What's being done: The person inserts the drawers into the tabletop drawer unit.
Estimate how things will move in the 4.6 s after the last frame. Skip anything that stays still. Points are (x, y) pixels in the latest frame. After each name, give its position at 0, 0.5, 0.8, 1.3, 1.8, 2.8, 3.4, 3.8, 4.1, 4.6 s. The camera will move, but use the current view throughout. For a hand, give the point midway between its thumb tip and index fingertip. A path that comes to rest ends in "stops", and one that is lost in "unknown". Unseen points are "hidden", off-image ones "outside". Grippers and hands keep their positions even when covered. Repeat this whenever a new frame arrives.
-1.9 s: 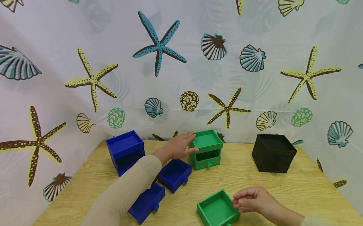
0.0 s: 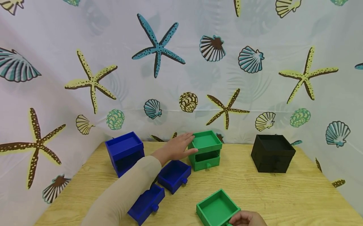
green drawer with knob: (219, 204) (219, 201) (219, 186) (218, 171) (215, 165) (212, 162) (211, 160) (209, 157) (208, 156) (207, 155)

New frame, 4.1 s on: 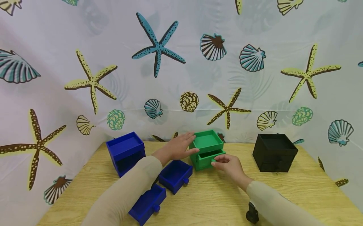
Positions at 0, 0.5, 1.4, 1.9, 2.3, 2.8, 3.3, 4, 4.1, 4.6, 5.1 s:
right hand: (200, 156) (198, 153) (199, 152) (198, 164) (184, 176) (167, 189) (156, 197) (149, 200) (149, 200) (149, 200) (146, 202)

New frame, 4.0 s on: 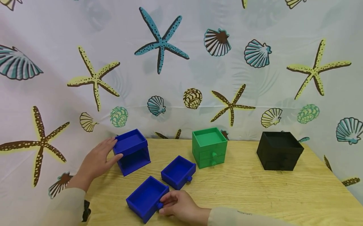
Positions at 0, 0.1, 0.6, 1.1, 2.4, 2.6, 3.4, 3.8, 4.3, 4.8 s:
blue drawer with knob: (148, 198) (148, 198) (149, 198) (148, 199) (139, 172) (138, 171) (137, 168) stops
right hand: (153, 197) (153, 197) (154, 198) (151, 199) (138, 176) (137, 175) (138, 172) (138, 170) (138, 167) (137, 167)

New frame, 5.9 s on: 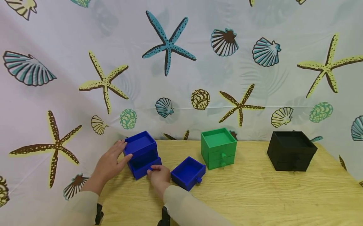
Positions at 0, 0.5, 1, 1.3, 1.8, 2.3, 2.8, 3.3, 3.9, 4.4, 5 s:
right hand: (143, 163) (142, 161) (142, 161) (141, 162) (142, 170) (159, 174) (180, 174) (189, 173) (188, 173) (186, 174) (182, 175)

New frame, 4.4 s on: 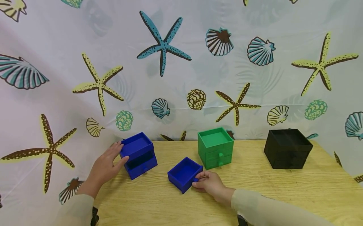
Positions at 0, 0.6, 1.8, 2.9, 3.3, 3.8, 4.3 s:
blue drawer with knob: (185, 174) (182, 173) (150, 169) (143, 164) (143, 162) (142, 160) hidden
right hand: (183, 175) (179, 175) (151, 173) (143, 167) (142, 166) (139, 162) unknown

